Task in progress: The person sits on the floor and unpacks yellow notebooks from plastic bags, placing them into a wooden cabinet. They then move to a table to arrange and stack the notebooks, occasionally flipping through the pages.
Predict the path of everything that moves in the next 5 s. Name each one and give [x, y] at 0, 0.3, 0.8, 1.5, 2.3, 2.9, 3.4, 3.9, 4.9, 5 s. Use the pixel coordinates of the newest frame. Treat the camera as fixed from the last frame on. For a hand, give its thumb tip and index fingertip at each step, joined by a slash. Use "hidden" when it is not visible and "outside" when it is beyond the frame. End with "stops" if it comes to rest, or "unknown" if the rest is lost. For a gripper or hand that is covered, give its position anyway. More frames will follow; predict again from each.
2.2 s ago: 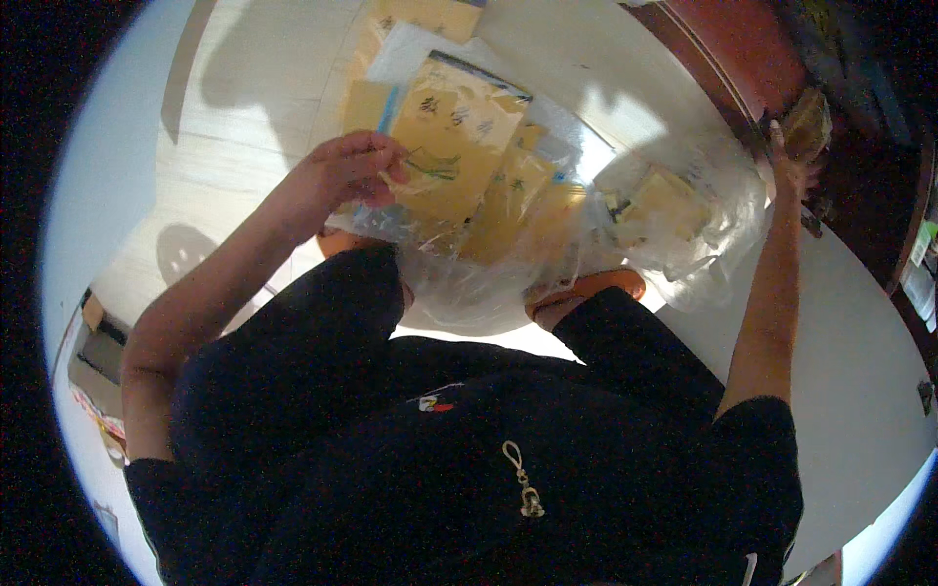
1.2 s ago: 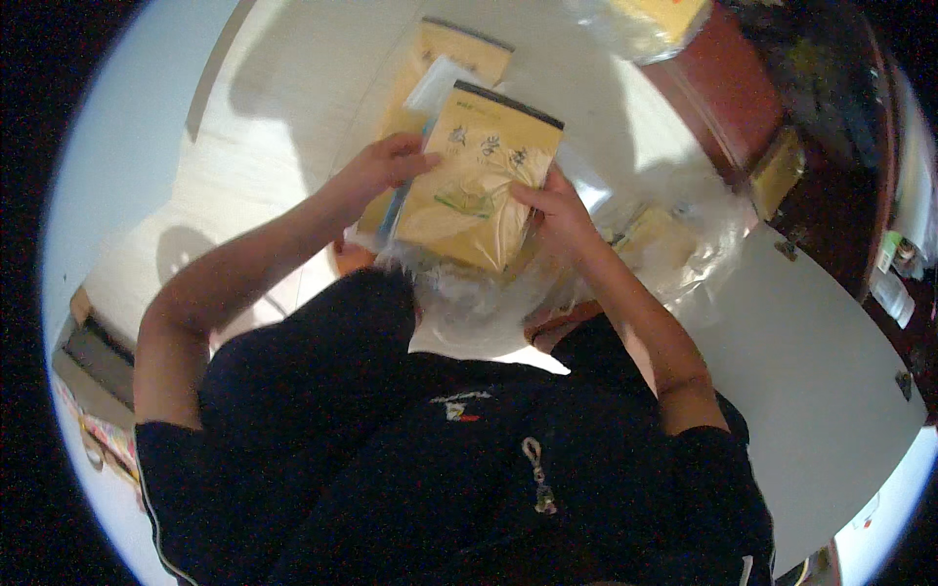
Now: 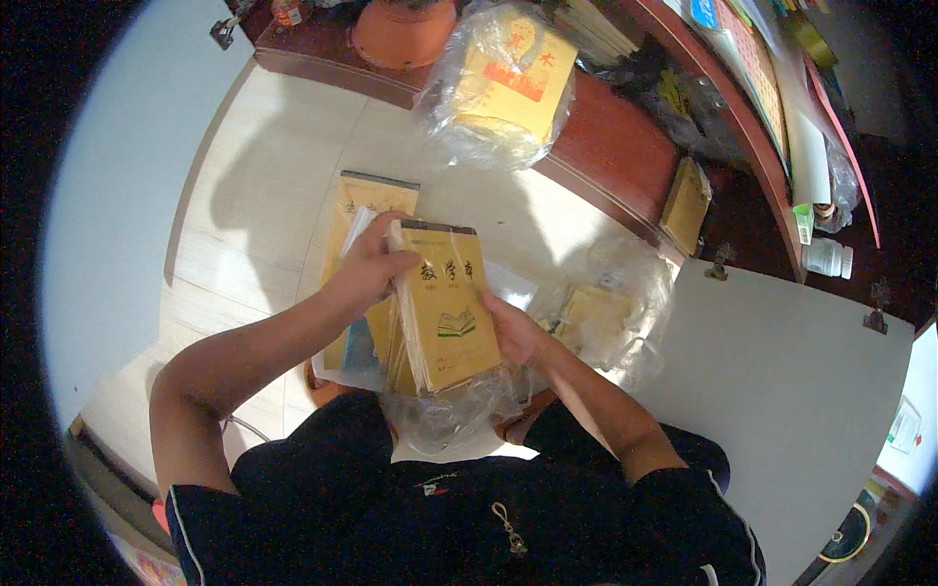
plastic-wrapped pack of yellow math notebooks: [444, 305] [498, 292] [654, 162] [648, 167] stops
clear plastic bag: [491, 95] [491, 95] [491, 95] [492, 92] [449, 80] [472, 90] [471, 96] [459, 90] [416, 151] [423, 150]
bunch of yellow notebooks with red print: [511, 73] [511, 73] [511, 73] [513, 73] [510, 72] [511, 80] [516, 66] [522, 57] [438, 248] [442, 248]
left hand: [416, 259]/[410, 221] [431, 239]/[433, 213] [410, 240]/[414, 243] [467, 106]/[462, 91] [421, 151]/[441, 133] [427, 135]/[442, 123] [488, 195]/[511, 182] [510, 193]/[524, 156] [408, 229]/[427, 205] [414, 227]/[435, 201]
right hand: [482, 292]/[451, 296] [531, 307]/[507, 296] [663, 176]/[662, 170] [505, 97]/[559, 82] [476, 117]/[514, 76] [513, 88]/[545, 73] [525, 56]/[551, 55] [513, 28]/[554, 31] [458, 279]/[467, 240] [518, 225]/[527, 195]

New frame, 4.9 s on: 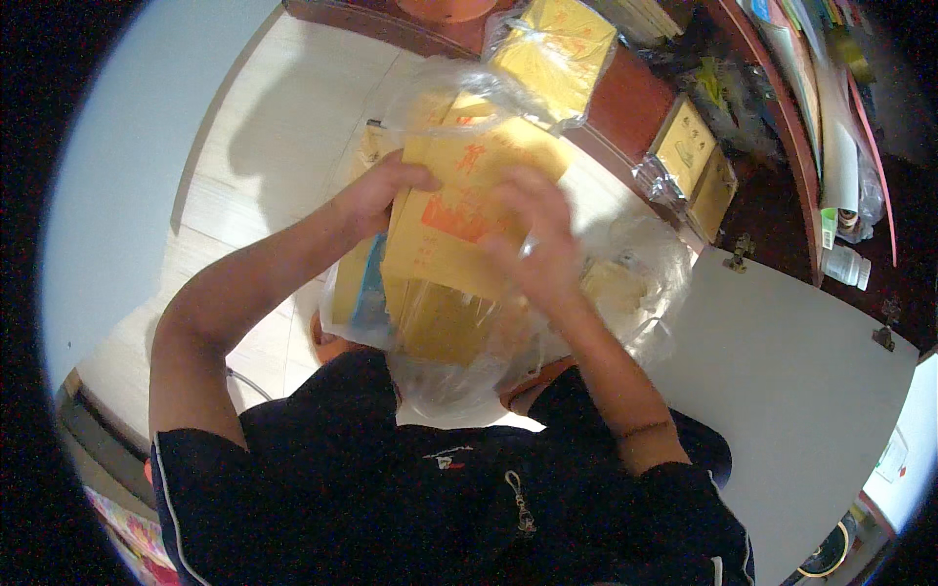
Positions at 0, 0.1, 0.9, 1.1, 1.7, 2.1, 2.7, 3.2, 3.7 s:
clear plastic bag: [457, 97] [469, 94] [487, 169] [477, 163] [460, 102] [445, 115] [461, 150] [493, 181] [579, 210]
bunch of yellow notebooks with red print: [466, 202] [473, 201] [450, 274] [450, 275] [470, 211] [461, 216] [456, 244] [480, 274] [442, 280]
left hand: [435, 182]/[455, 159] [443, 179]/[464, 156] [437, 257]/[456, 238] [445, 240]/[454, 219] [446, 180]/[451, 169] [458, 187]/[462, 171] [455, 229]/[457, 207] [439, 294]/[453, 251] [403, 290]/[416, 251]
right hand: [485, 237]/[498, 197] [552, 185]/[564, 157] [495, 207]/[475, 220] [493, 202]/[473, 225] [568, 159]/[531, 150] [542, 161]/[525, 153] [505, 180]/[504, 173] [542, 167]/[551, 172] [633, 211]/[639, 204]

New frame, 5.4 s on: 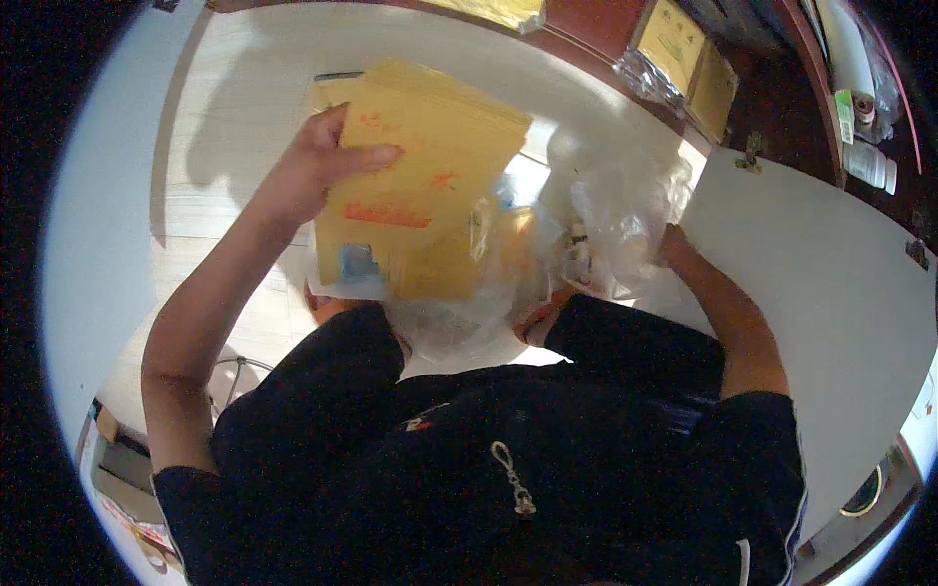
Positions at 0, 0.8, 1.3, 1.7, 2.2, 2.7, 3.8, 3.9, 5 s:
clear plastic bag: [619, 212] [610, 188] stops
bunch of yellow notebooks with red print: [418, 164] [434, 124] [380, 195] [375, 197] [378, 195] [366, 220] [374, 218] stops
stack of yellow notebooks with red print: hidden hidden hidden hidden hidden [385, 148] [378, 156] [377, 157] [367, 161]
left hand: [391, 154]/[401, 120] [435, 85]/[431, 80] [377, 183]/[362, 142] [360, 193]/[344, 153] [365, 159]/[386, 183] [370, 177]/[390, 194] [375, 183]/[383, 182] [375, 182]/[384, 181] [381, 191]/[385, 183]
right hand: [644, 256]/[648, 223] [480, 111]/[509, 37] [414, 177]/[426, 124] [407, 176]/[413, 134] [400, 166]/[419, 136] [385, 198]/[393, 181] [422, 158]/[422, 128] stops

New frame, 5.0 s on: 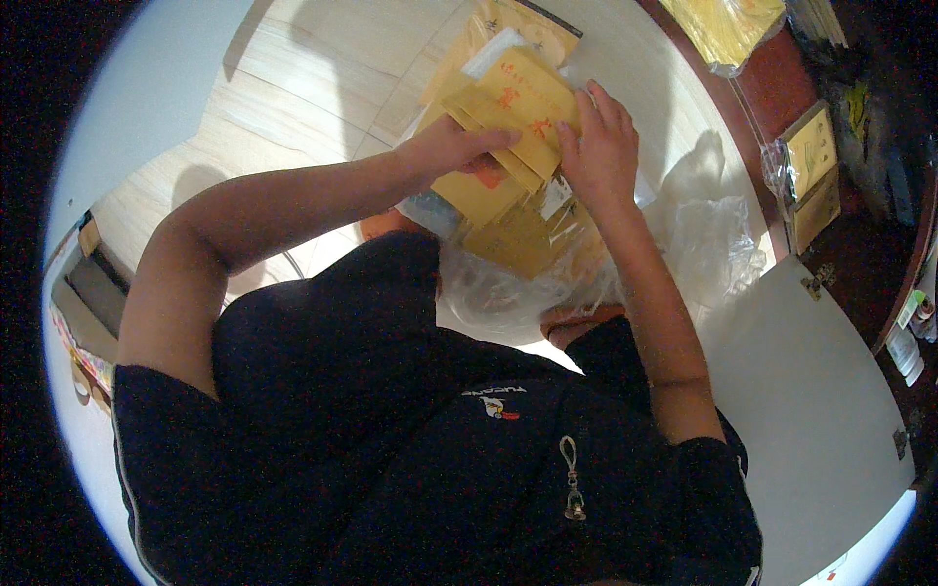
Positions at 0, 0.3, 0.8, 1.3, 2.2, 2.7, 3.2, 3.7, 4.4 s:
bunch of yellow notebooks with red print: [487, 154] [488, 153] [486, 156] [488, 155] [487, 155] [489, 144] [505, 159] [517, 168] [569, 203]
stack of yellow notebooks with red print: [528, 100] [532, 99] [526, 133] stops
left hand: [516, 135]/[515, 127] [519, 133]/[517, 128] [519, 131]/[518, 128] [521, 130]/[516, 139] [526, 129]/[518, 138] [498, 88]/[481, 104] [499, 115]/[497, 113] [506, 135]/[515, 124] [565, 146]/[572, 159]
right hand: [566, 125]/[582, 96] [561, 123]/[581, 103] [543, 144]/[554, 136] [564, 119]/[585, 92] [548, 139]/[567, 98] [545, 154]/[546, 136] [546, 148]/[525, 140] [545, 168]/[537, 157] [613, 234]/[610, 186]

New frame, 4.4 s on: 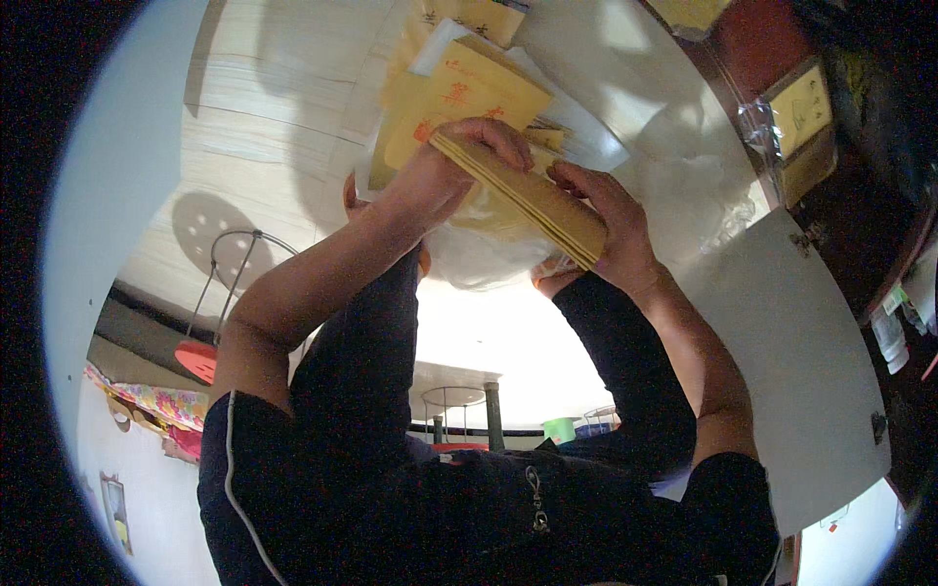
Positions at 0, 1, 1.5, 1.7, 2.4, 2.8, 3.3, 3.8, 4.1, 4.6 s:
bunch of yellow notebooks with red print: [520, 198] [481, 552] outside outside [475, 568] [419, 536] [399, 510] stops
left hand: [498, 164]/[513, 165] [438, 540]/[454, 466] outside outside/[476, 572] [392, 577]/[382, 546] [399, 532]/[388, 515] [400, 528]/[388, 517] [394, 523]/[384, 514] [393, 526]/[381, 516] [360, 511]/[347, 499]
right hand: [569, 217]/[562, 174] outside/[505, 553] outside outside [431, 548]/[426, 539] [386, 525]/[386, 522] [374, 496]/[375, 490] [359, 504]/[353, 502] [336, 501]/[330, 501] [248, 481]/[241, 476]

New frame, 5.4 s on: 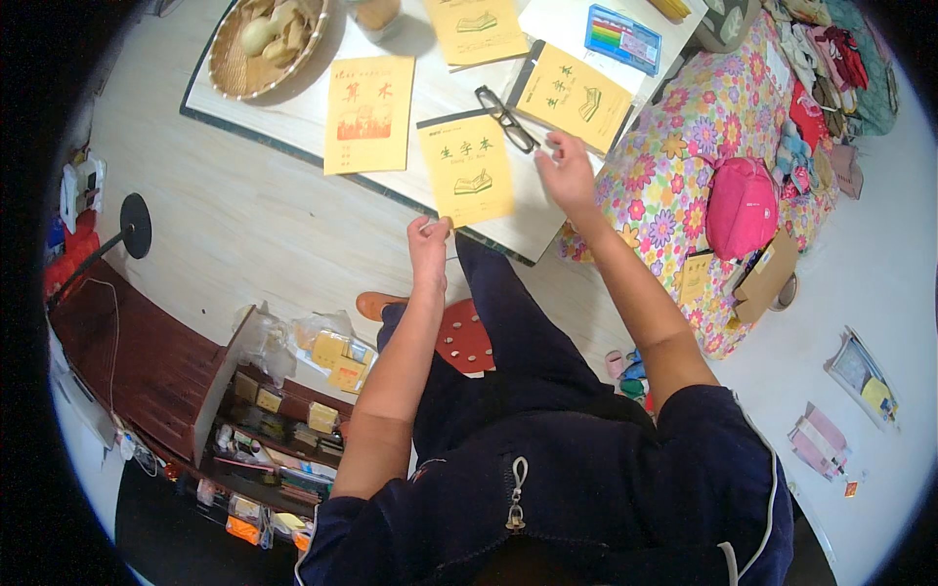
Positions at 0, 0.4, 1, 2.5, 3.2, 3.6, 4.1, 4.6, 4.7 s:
black-framed eyeglasses: [506, 119] [504, 116] [574, 41] [565, 33] stops
yellow notebook with green print: [466, 168] [468, 168] [469, 192] [468, 185] [453, 198] [446, 183] [475, 184] stops
plastic-wrapped pack of yellow notebooks with green print: [572, 97] [572, 97] [572, 97] [551, 135] [542, 129] [528, 122] [552, 126] stops
left hand: [443, 220]/[429, 219] [450, 218]/[449, 224] [463, 241]/[466, 229] [462, 229]/[446, 232] [448, 243]/[438, 235] [446, 241]/[440, 239] [440, 175]/[439, 175] [432, 62]/[439, 61] [432, 62]/[437, 61]
right hand: [540, 156]/[551, 141] [523, 153]/[529, 146] [593, 73]/[599, 76] [584, 154]/[589, 157] [570, 158]/[586, 164] [564, 159]/[570, 161] [563, 119]/[572, 98] [522, 42]/[516, 38] [523, 39]/[514, 35]

